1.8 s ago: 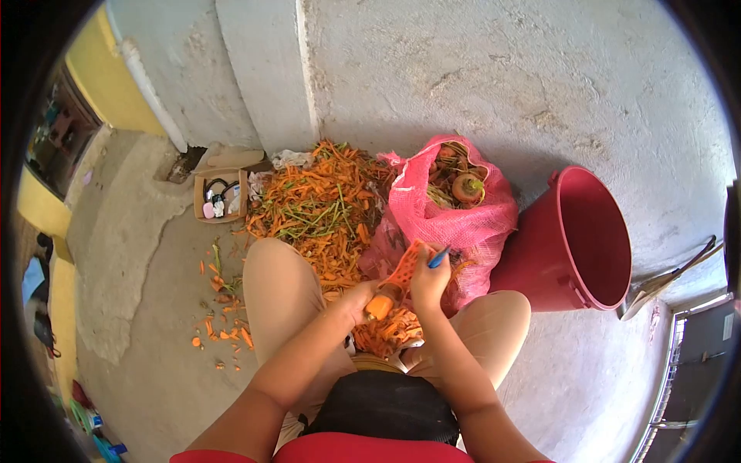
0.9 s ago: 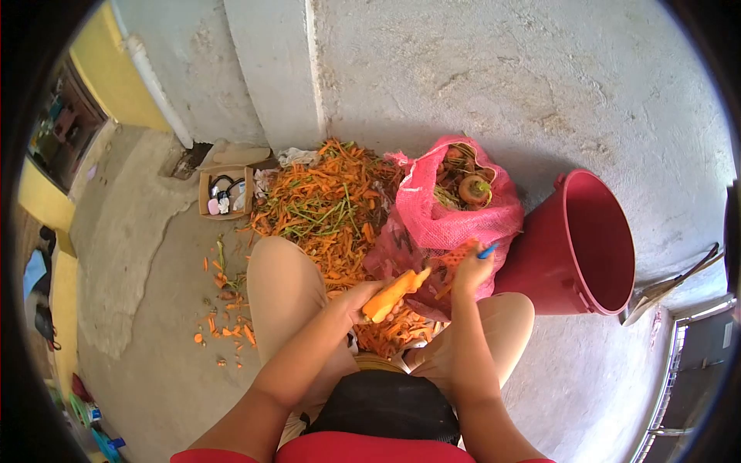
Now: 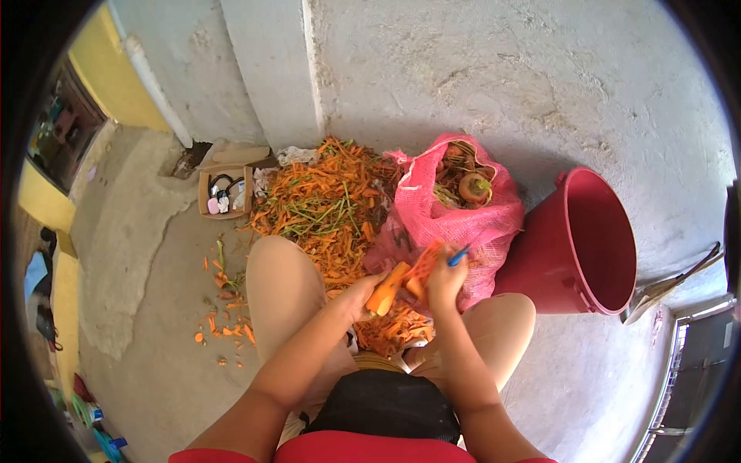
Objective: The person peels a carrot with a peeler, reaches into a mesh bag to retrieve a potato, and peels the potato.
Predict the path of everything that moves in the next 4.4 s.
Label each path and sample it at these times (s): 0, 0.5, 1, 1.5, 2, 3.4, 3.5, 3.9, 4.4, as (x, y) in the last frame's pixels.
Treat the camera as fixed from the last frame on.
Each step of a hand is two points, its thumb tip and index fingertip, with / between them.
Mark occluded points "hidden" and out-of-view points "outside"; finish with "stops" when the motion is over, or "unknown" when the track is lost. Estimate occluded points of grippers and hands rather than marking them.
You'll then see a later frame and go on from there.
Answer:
slender carrot: (387, 289) (386, 292) (386, 300) (386, 299) (381, 302) (378, 305) (380, 300) (381, 291) (384, 299)
orange plastic peeler: (424, 264) (444, 257) (457, 255) (449, 255) (392, 279) (390, 280) (394, 274) (415, 267) (460, 251)
blue-handled knife: (459, 256) (480, 253) (494, 248) (482, 245) (421, 259) (418, 259) (425, 252) (453, 250) (496, 244)
left hand: (386, 270)/(401, 283) (387, 272)/(404, 283) (392, 276)/(402, 296) (390, 274)/(401, 293) (390, 270)/(402, 284) (386, 269)/(399, 281) (387, 270)/(399, 285) (384, 267)/(398, 282) (393, 277)/(399, 301)
right hand: (446, 245)/(444, 249) (468, 242)/(466, 244) (480, 239)/(478, 245) (468, 241)/(466, 246) (410, 255)/(413, 258) (407, 255)/(409, 259) (420, 247)/(422, 252) (436, 243)/(433, 245) (480, 234)/(476, 237)

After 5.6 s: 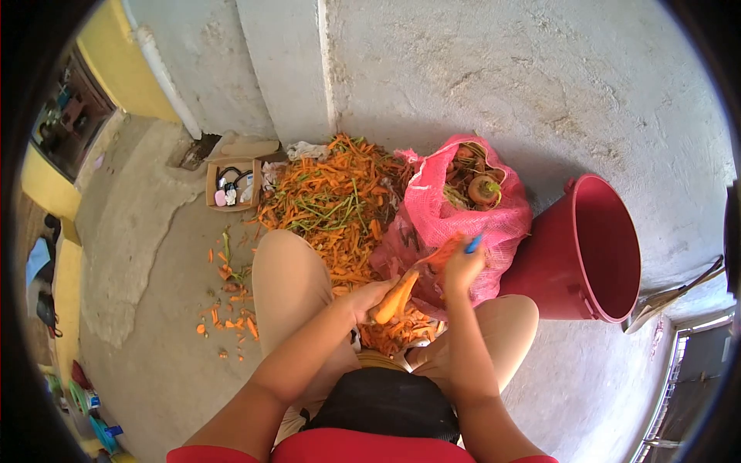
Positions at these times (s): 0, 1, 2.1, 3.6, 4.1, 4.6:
slender carrot: (395, 297) (392, 291) (396, 293) (390, 278) (395, 291) (390, 296)
orange plastic peeler: (441, 256) (432, 262) (431, 261) (434, 267) (429, 258) (404, 274)
blue-handled knife: (475, 243) (472, 248) (465, 256) (472, 258) (458, 250) (436, 264)
left hand: (400, 275)/(407, 295) (395, 267)/(408, 281) (401, 277)/(419, 291) (388, 261)/(401, 277) (397, 270)/(407, 287) (390, 263)/(408, 275)
right hand: (463, 238)/(462, 245) (454, 239)/(456, 241) (458, 247)/(463, 246) (457, 250)/(458, 249) (446, 243)/(449, 245) (424, 254)/(425, 252)

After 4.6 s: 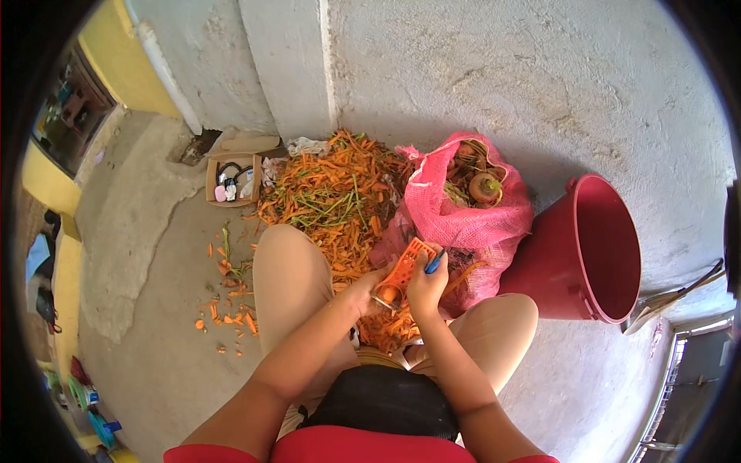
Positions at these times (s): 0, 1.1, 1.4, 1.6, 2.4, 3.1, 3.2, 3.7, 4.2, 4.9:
slender carrot: (389, 293) (396, 289) (392, 264) (386, 259) (389, 263) (391, 265) (402, 278) (396, 278) (381, 264) (388, 282)
orange plastic peeler: (403, 271) (460, 250) (441, 274) (414, 306) (412, 302) (394, 327) (389, 325) (409, 297) (405, 311) (411, 309)
blue-handled knife: (435, 262) (491, 252) (457, 253) (413, 274) (412, 273) (386, 294) (388, 282) (423, 260) (405, 280) (420, 275)
left hand: (389, 260)/(408, 272) (397, 267)/(408, 289) (398, 277)/(392, 266) (386, 269)/(377, 257) (388, 273)/(380, 264) (403, 276)/(402, 263) (407, 282)/(407, 267) (395, 294)/(392, 278) (381, 274)/(376, 260) (386, 294)/(383, 279)
right hand: (424, 251)/(424, 249) (483, 241)/(485, 241) (452, 257)/(454, 254) (413, 283)/(418, 281) (411, 283)/(412, 283) (379, 300)/(379, 298) (379, 289)/(374, 286) (414, 263)/(414, 258) (404, 290)/(408, 289) (407, 288)/(408, 292)

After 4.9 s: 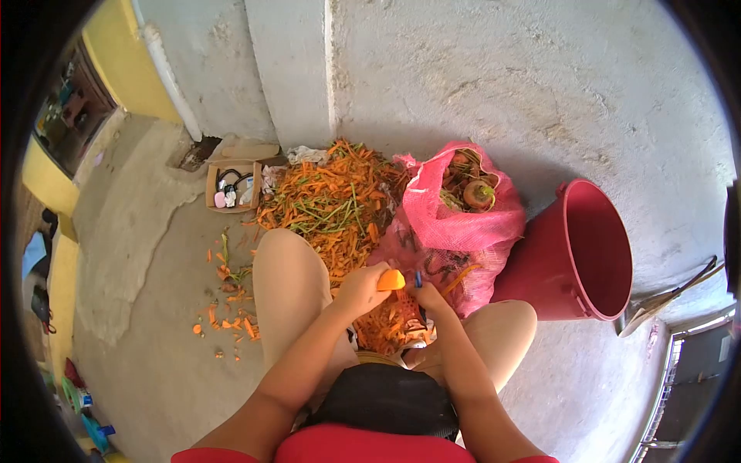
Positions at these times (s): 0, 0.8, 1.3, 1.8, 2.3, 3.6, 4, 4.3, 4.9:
slender carrot: (389, 280) (621, 245) hidden hidden hidden hidden hidden hidden hidden
thick carrot with green stem: hidden hidden hidden hidden hidden (421, 195) (413, 251) (421, 267) (420, 274)
orange plastic peeler: (410, 310) (585, 267) (467, 263) (461, 255) (462, 255) (443, 269) (435, 289) (429, 291) (438, 293)
blue-handled knife: (418, 277) (604, 242) (479, 244) (468, 238) (468, 236) (470, 246) (468, 272) (460, 274) (466, 266)
left hand: (387, 292)/(384, 277) (398, 275)/(399, 264) (448, 199)/(449, 190) (431, 201)/(419, 173) (431, 200)/(426, 175) (365, 123)/(380, 138) (330, 217)/(346, 226) (322, 231)/(358, 231) (396, 289)/(393, 273)
right hand: (405, 289)/(406, 293) (592, 248)/(593, 245) (472, 245)/(473, 248) (465, 243)/(467, 243) (465, 240)/(467, 242) (456, 248)/(450, 247) (458, 269)/(451, 261) (448, 268)/(444, 267) (445, 272)/(443, 272)

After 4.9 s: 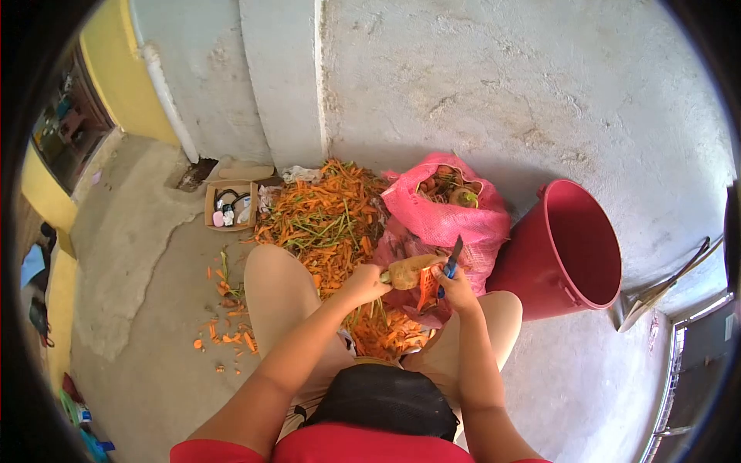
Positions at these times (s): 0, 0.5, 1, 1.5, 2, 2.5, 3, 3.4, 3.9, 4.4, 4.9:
thick carrot with green stem: (410, 272) (408, 281) (412, 282) (396, 274) (375, 236) (398, 253) (386, 256) (388, 260) (376, 242) (361, 247) (366, 242)
orange plastic peeler: (427, 288) (427, 292) (428, 290) (421, 284) (404, 296) (427, 279) (418, 295) (413, 298) (405, 316) (410, 290) (402, 280)
blue-handled knife: (452, 262) (448, 260) (445, 257) (439, 254) (419, 268) (451, 258) (424, 274) (416, 273) (405, 293) (426, 260) (423, 250)
left hand: (388, 288)/(385, 274) (393, 300)/(383, 294) (396, 305)/(379, 295) (401, 283)/(401, 267) (369, 229)/(380, 223) (398, 268)/(396, 241) (390, 275)/(385, 250) (388, 278)/(389, 250) (366, 245)/(381, 235) (340, 236)/(365, 231) (345, 233)/(361, 226)
right hand: (433, 268)/(430, 268) (429, 268)/(427, 270) (429, 268)/(426, 267) (424, 260)/(418, 260) (411, 270)/(402, 272) (437, 255)/(430, 254) (419, 277)/(424, 277) (411, 279)/(416, 285) (402, 303)/(409, 306) (412, 267)/(410, 274) (403, 259)/(397, 257)

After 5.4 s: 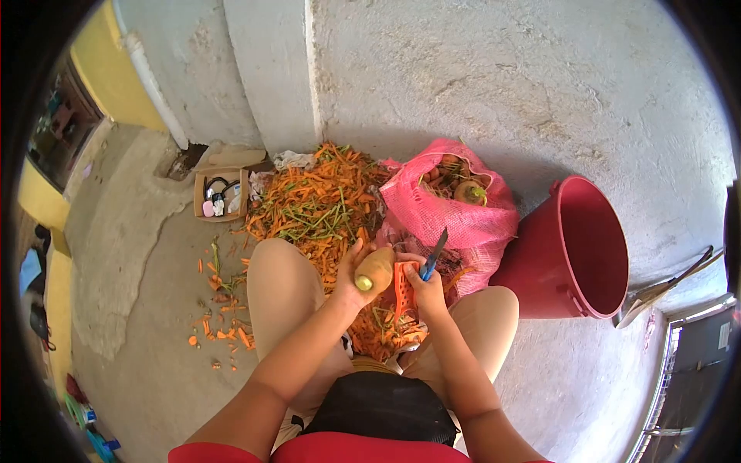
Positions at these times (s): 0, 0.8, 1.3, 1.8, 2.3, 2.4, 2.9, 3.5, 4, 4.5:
thick carrot with green stem: (375, 269) (385, 293) (393, 310) (383, 325) (390, 331) (388, 326) (379, 316) (381, 294) stops
orange plastic peeler: (404, 289) (445, 299) (446, 311) (394, 303) (477, 264) (470, 269) (393, 293) (396, 277) stops
blue-handled knife: (432, 259) (480, 277) (487, 294) (426, 286) (515, 249) (511, 253) (420, 276) (431, 248) stops
left hand: (364, 243)/(376, 244) (376, 271)/(397, 273) (375, 287)/(397, 288) (380, 296)/(399, 306) (389, 303)/(409, 318) (385, 298)/(404, 310) (379, 284)/(398, 293) (372, 270)/(389, 275) (370, 273)/(389, 273) (370, 274)/(386, 279)
right hand: (408, 264)/(405, 255) (456, 278)/(449, 276) (462, 290)/(454, 288) (410, 281)/(415, 279) (494, 246)/(494, 252) (492, 246)/(493, 253) (405, 275)/(413, 272) (410, 250)/(410, 257) stops

